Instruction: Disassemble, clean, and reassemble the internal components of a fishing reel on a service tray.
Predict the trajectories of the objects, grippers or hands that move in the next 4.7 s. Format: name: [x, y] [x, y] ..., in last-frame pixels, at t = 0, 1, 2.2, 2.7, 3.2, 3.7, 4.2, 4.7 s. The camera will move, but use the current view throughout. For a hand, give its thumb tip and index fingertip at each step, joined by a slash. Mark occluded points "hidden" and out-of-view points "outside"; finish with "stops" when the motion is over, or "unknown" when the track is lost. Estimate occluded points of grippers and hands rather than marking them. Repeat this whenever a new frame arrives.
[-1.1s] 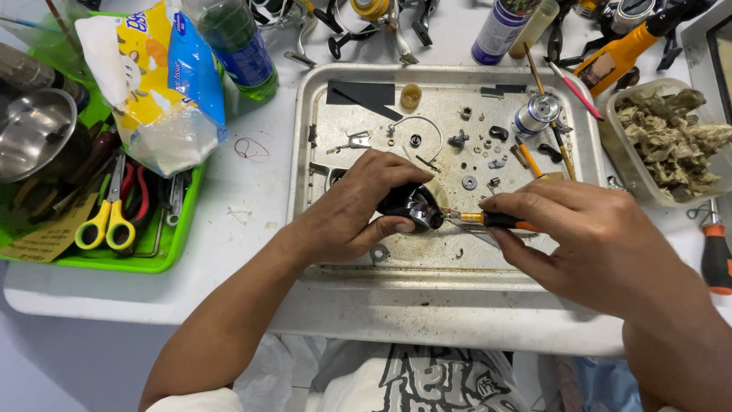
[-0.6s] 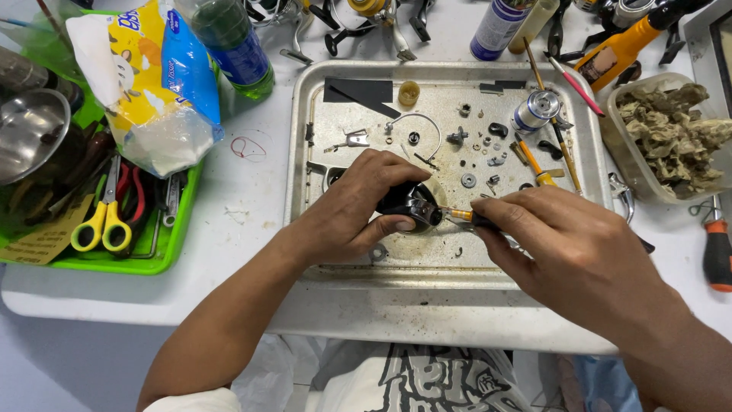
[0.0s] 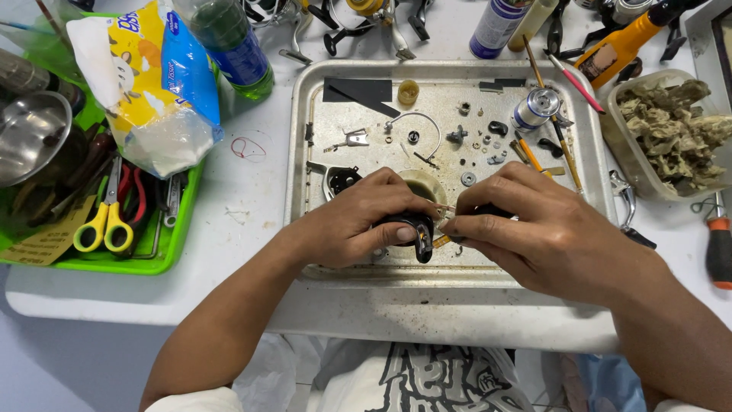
black fishing reel body: [414, 231] [399, 212] [405, 229] [401, 238] [390, 216] [389, 216] [387, 212] [394, 224]
left hand: [413, 233]/[439, 215] [398, 223]/[426, 194] [402, 222]/[423, 215] [401, 220]/[426, 229] [397, 239]/[415, 200] [407, 243]/[412, 199] [402, 236]/[405, 190] [408, 242]/[422, 217]
right hand: [462, 238]/[444, 225] [473, 228]/[469, 206] [458, 235]/[446, 216] [457, 235]/[446, 219] [468, 227]/[461, 211] [461, 232]/[461, 212] [459, 224]/[452, 203] [454, 246]/[441, 236]

